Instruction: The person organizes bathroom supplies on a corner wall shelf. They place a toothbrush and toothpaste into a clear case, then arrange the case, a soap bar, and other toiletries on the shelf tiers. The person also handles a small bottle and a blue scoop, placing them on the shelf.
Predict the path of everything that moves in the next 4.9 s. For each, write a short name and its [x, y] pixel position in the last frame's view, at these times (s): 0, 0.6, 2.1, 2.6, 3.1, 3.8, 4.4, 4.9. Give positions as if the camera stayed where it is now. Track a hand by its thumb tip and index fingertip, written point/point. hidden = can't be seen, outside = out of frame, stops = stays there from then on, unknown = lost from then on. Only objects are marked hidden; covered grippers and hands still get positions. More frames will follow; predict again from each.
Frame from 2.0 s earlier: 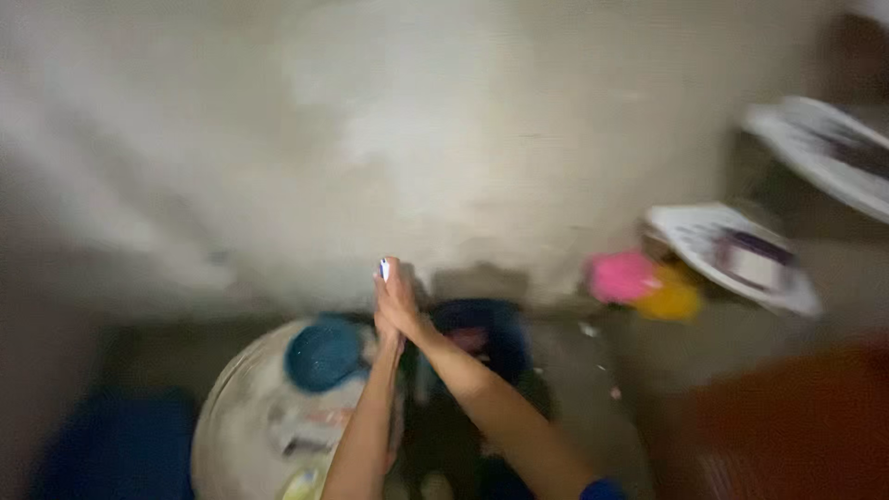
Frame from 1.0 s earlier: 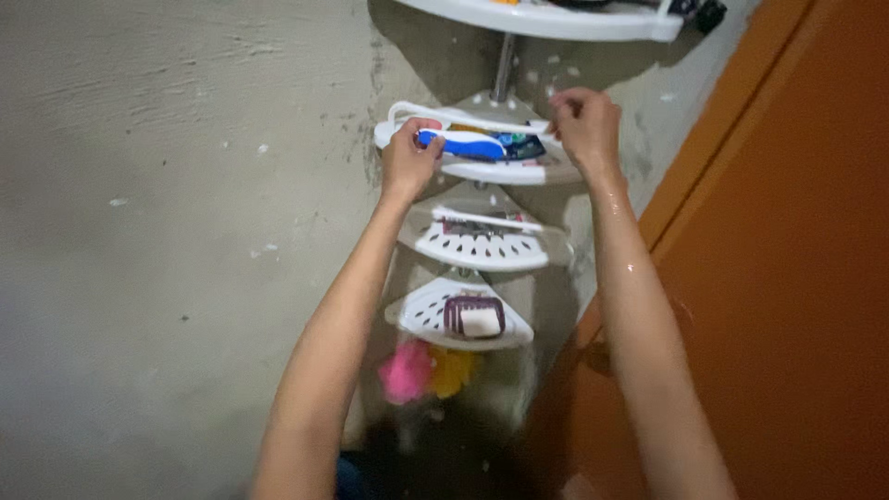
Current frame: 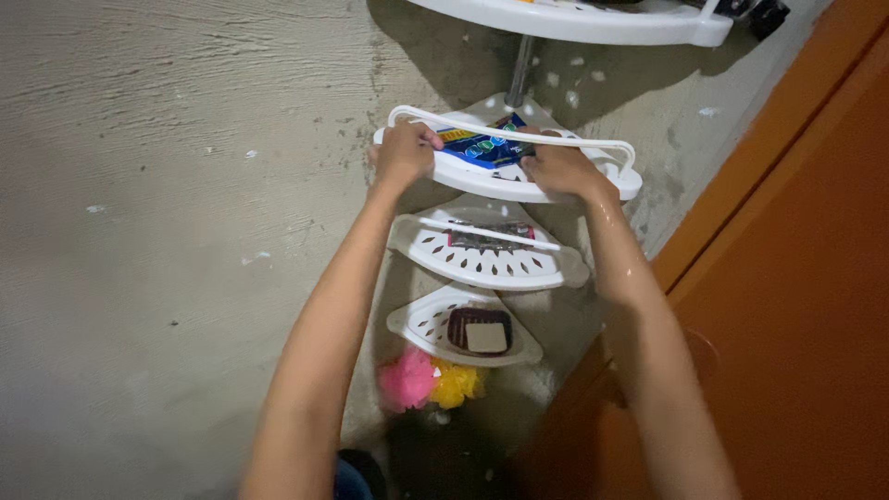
blue and yellow sachet packet: [486, 143] [500, 117] hidden hidden hidden hidden hidden hidden
left hand: [425, 149]/[437, 147] [466, 160]/[461, 150] outside outside outside outside outside [162, 474]/[159, 475]
right hand: [530, 164]/[524, 142] [529, 159]/[531, 117] outside outside outside outside outside [231, 479]/[222, 474]

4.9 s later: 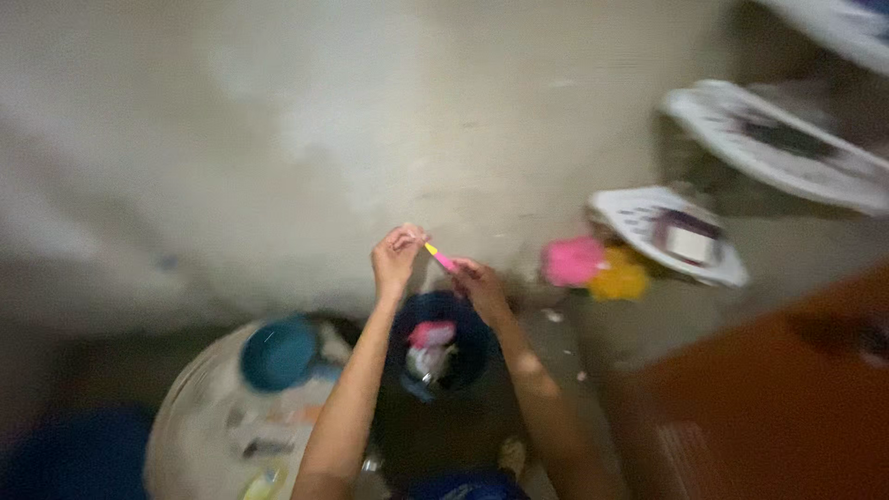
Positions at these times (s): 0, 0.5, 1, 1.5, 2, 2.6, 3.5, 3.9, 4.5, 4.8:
pink and yellow toothbrush: [440, 258] [879, 127] outside outside hidden hidden hidden hidden hidden hidden
orange and white toothbrush: [294, 418] [294, 418] [294, 418] [294, 418] [294, 418] [299, 389] [285, 348] [300, 284] [340, 261] [350, 253]
clear plastic toothbrush case: hidden hidden hidden hidden hidden hidden [240, 369] [275, 300] [319, 285] [328, 282]
left hand: [423, 237]/[421, 237] [814, 115]/[812, 59] outside [865, 21]/outside [480, 192]/[470, 170] [314, 365]/[324, 362] [288, 370]/[281, 371] [300, 325]/[300, 328] [337, 304]/[332, 318] [339, 303]/[327, 308]
right hand: [458, 268]/[450, 262] outside outside outside [506, 180]/[504, 173] [316, 372]/[313, 380] [324, 368]/[322, 359] [306, 314]/[315, 311] [330, 295]/[337, 284] [332, 284]/[337, 277]

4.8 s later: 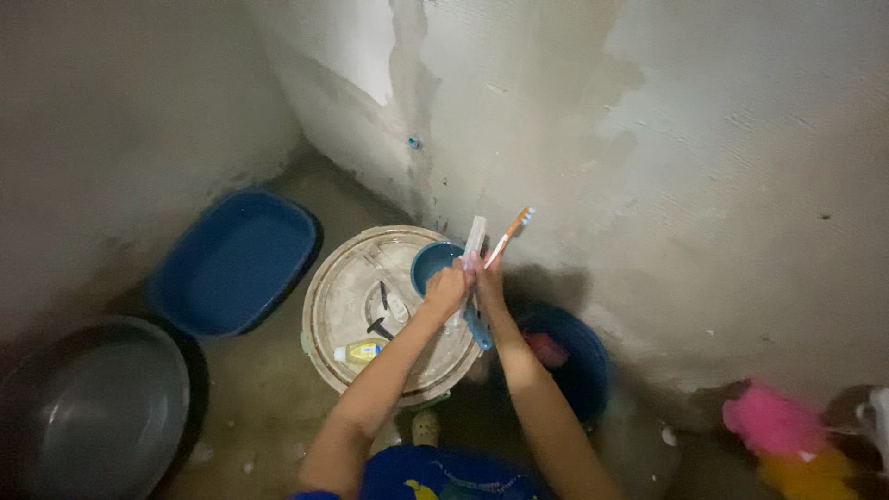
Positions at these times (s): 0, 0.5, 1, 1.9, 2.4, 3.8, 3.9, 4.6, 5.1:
orange and white toothbrush: [503, 243] [505, 246] [509, 254] [456, 291] [450, 273] [445, 264] [442, 260] stops
clear plastic toothbrush case: [471, 254] [473, 276] [470, 271] [422, 291] [419, 308] [432, 281] [422, 287] [424, 294] [427, 285]
blue plastic water scoop: [440, 269] [440, 269] [440, 269] [427, 287] [413, 289] [420, 308] stops
left hand: [469, 274]/[457, 271] [470, 273]/[459, 267] [472, 269]/[472, 277] [427, 256]/[419, 259] [431, 276]/[422, 274] [431, 300]/[422, 293] [434, 314]/[426, 307] stops
right hand: [473, 255]/[480, 252] [478, 265]/[482, 249] [482, 260]/[481, 255] [439, 328]/[465, 302] [443, 311]/[457, 300] [437, 297]/[453, 265] [440, 293]/[450, 261] [424, 301]/[439, 291] [441, 279]/[439, 292]

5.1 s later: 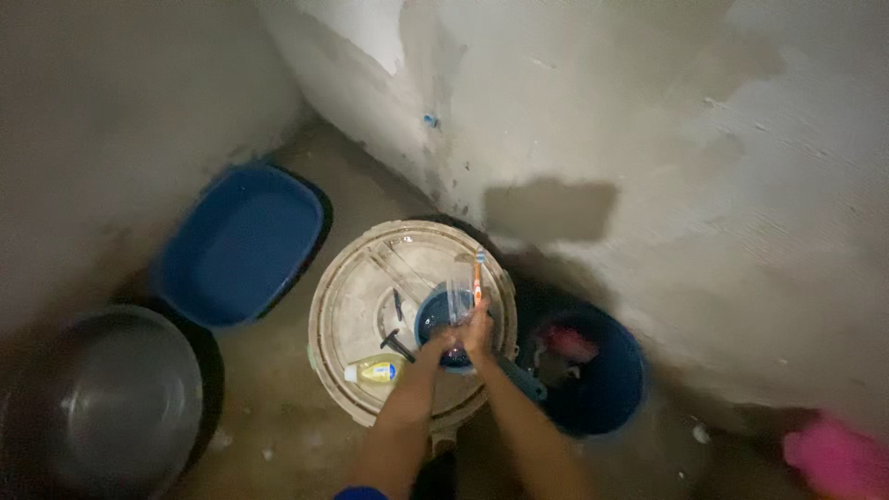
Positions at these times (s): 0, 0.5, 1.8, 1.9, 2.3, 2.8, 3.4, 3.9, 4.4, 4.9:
orange and white toothbrush: [478, 290] [485, 289] [485, 312] [480, 310] [472, 303] [489, 304] [494, 304] [486, 295] [510, 299] [486, 297]
clear plastic toothbrush case: [458, 301] [466, 297] [456, 316] [455, 316] [456, 306] [458, 302] [464, 302] [444, 282] [469, 319] [478, 335]
left hand: [470, 326]/[459, 325] [472, 318]/[471, 315] [459, 312]/[456, 309] [458, 311]/[452, 319] [467, 331]/[458, 330] [458, 303]/[446, 296] [462, 326]/[454, 331] [458, 289]/[443, 285] [454, 316]/[421, 306] [477, 339]/[480, 324]
right hand: [475, 299]/[472, 311] [473, 304]/[474, 308] [469, 316]/[466, 322] [467, 308]/[462, 304] [465, 313]/[461, 301] [474, 313]/[468, 302] [478, 308]/[476, 297] [486, 308]/[488, 293] [506, 326]/[506, 320] [491, 314]/[498, 316]

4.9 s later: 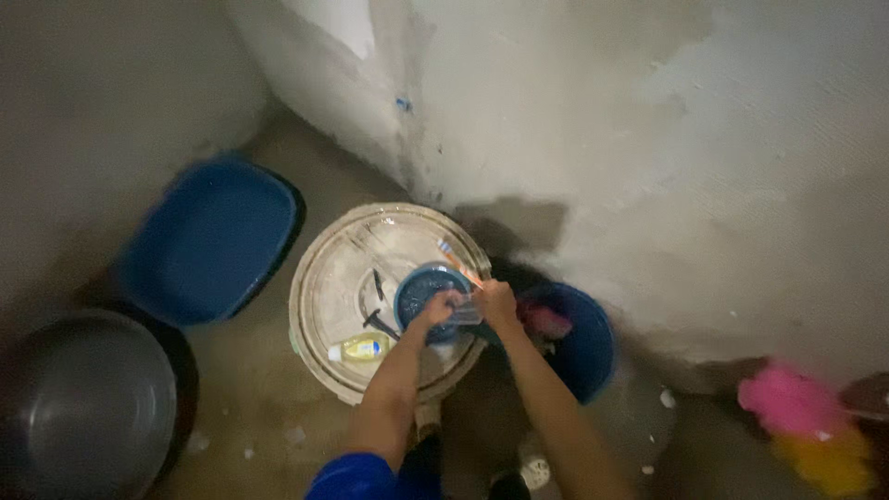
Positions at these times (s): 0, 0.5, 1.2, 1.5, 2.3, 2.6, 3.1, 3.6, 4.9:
orange and white toothbrush: [468, 272] [462, 275] [470, 277] [449, 275] [464, 264] [446, 270] [475, 266] [441, 258] [520, 270]
clear plastic toothbrush case: [461, 310] [457, 310] [405, 276] [399, 272] [435, 262] [432, 273] [423, 267] [429, 259] [519, 268]
left hand: [460, 314]/[463, 300] [442, 318]/[442, 307] [405, 258]/[396, 257] [392, 262]/[372, 260] [426, 254]/[426, 258] [438, 302]/[429, 292] [425, 272]/[410, 257] [443, 266]/[424, 256] [517, 265]/[528, 265]
right hand: [473, 288]/[481, 290] [465, 292]/[478, 289] [459, 265]/[444, 278] [436, 272]/[429, 274] [458, 270]/[457, 263] [448, 284]/[440, 274] [468, 269]/[460, 269] [452, 276]/[452, 261] [547, 291]/[556, 280]

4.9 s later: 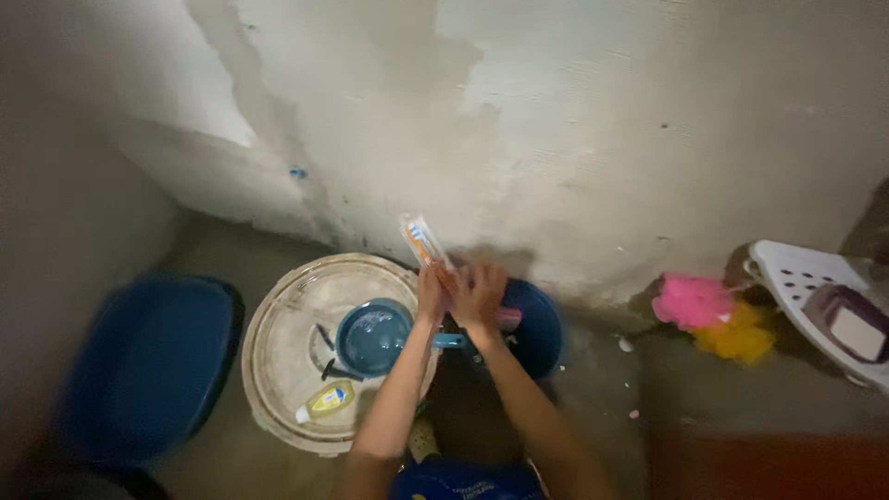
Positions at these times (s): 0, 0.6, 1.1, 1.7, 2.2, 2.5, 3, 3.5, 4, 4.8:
orange and white toothbrush: [433, 261] [557, 269] [772, 284] outside outside outside outside outside hidden hidden
clear plastic toothbrush case: [432, 260] [556, 267] [770, 280] outside outside outside outside outside outside hidden
left hand: [431, 258]/[443, 256] [556, 249]/[571, 253] [752, 268]/[757, 253] outside outside outside outside outside outside outside
right hand: [460, 272]/[465, 260] [556, 277]/[567, 260] [823, 322]/[826, 305] outside outside outside outside outside outside outside

